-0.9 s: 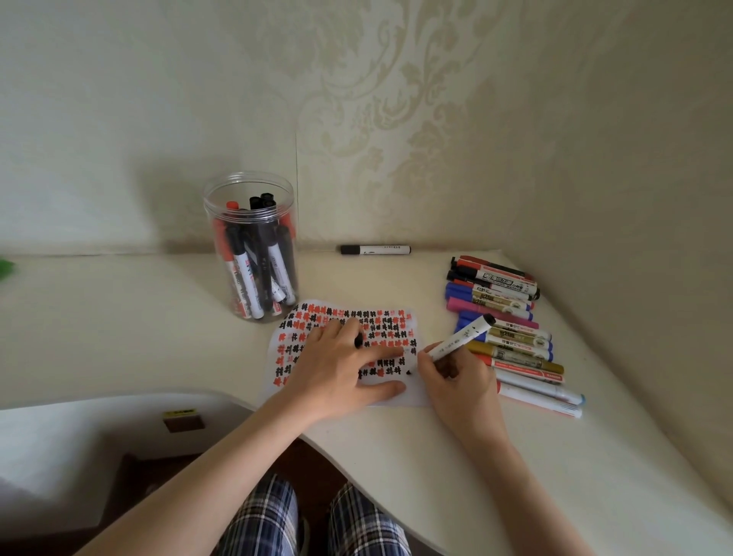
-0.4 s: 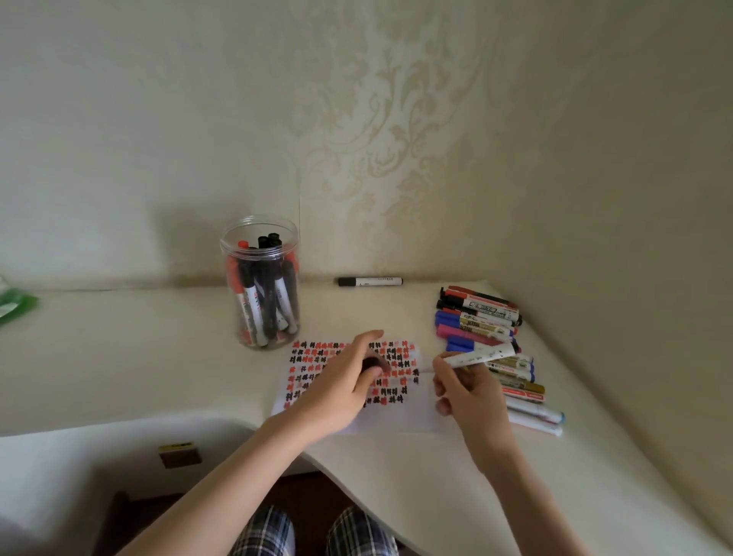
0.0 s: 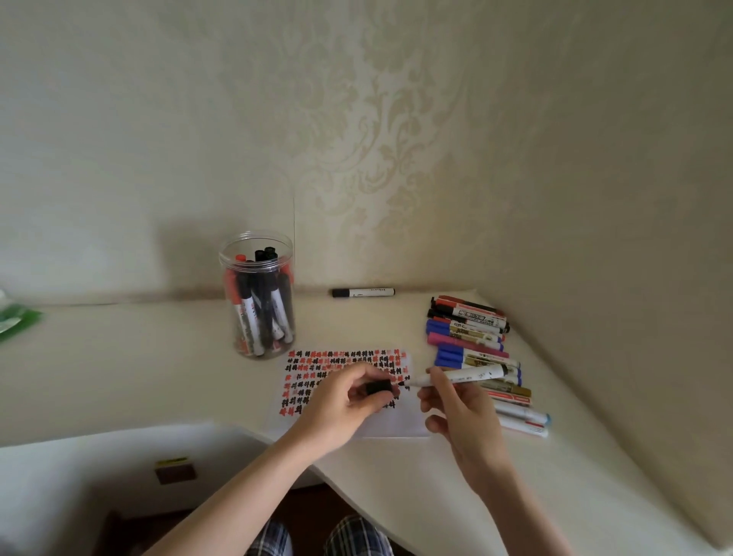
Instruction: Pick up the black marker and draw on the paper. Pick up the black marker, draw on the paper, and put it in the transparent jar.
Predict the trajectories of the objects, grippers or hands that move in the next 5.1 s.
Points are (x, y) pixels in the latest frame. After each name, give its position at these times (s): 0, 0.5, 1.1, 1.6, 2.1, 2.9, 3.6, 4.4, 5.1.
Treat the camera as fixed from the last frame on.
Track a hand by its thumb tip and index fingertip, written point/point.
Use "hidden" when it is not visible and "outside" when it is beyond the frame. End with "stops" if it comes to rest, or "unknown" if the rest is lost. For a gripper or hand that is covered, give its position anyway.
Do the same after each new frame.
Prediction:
white marker with black cap: (458, 376) (436, 380) (435, 381) (393, 388) (469, 421) (504, 431) stops
white marker with black cap: (363, 292) (363, 292) (363, 292) (363, 292) (363, 292) (371, 288) (397, 304) (478, 383) (448, 371)
left hand: (388, 397)/(391, 380) (395, 394)/(403, 379) (397, 392)/(399, 387) (366, 389)/(374, 381) (375, 385)/(383, 375) (360, 307)/(355, 284) (382, 315)/(380, 319) (372, 397)/(371, 365) (393, 414)/(392, 379)
right hand: (432, 370)/(419, 384) (413, 375)/(400, 385) (406, 377)/(397, 390) (419, 388)/(423, 368) (467, 432)/(468, 413) (410, 363)/(407, 356) (416, 333)/(407, 337) (453, 374)/(442, 380) (419, 371)/(419, 389)

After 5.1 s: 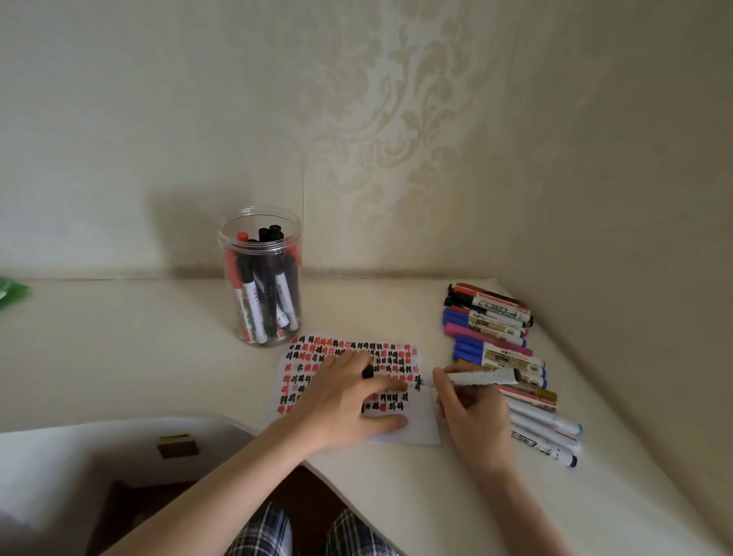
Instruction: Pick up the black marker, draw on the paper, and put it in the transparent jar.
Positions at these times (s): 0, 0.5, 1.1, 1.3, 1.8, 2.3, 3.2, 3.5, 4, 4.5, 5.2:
white marker with black cap: (474, 377) (461, 381) (456, 381) (462, 382) (459, 383) (503, 384) (486, 410) (490, 423) (522, 474) (507, 430) hidden
left hand: (406, 416)/(406, 377) (406, 415)/(405, 376) (405, 415)/(406, 379) (405, 416)/(404, 380) (404, 417)/(405, 381) (384, 374)/(392, 351) (420, 403)/(429, 392) (440, 409)/(451, 395) (495, 460)/(495, 442) (460, 396)/(459, 374) (257, 269)/(260, 250)
right hand: (437, 371)/(436, 391) (424, 386)/(426, 398) (420, 388)/(425, 398) (424, 388)/(429, 398) (421, 389)/(427, 404) (477, 365)/(460, 382) (470, 395)/(454, 414) (483, 409)/(465, 418) (562, 504)/(574, 488) (495, 422)/(493, 398) (261, 296)/(277, 205)

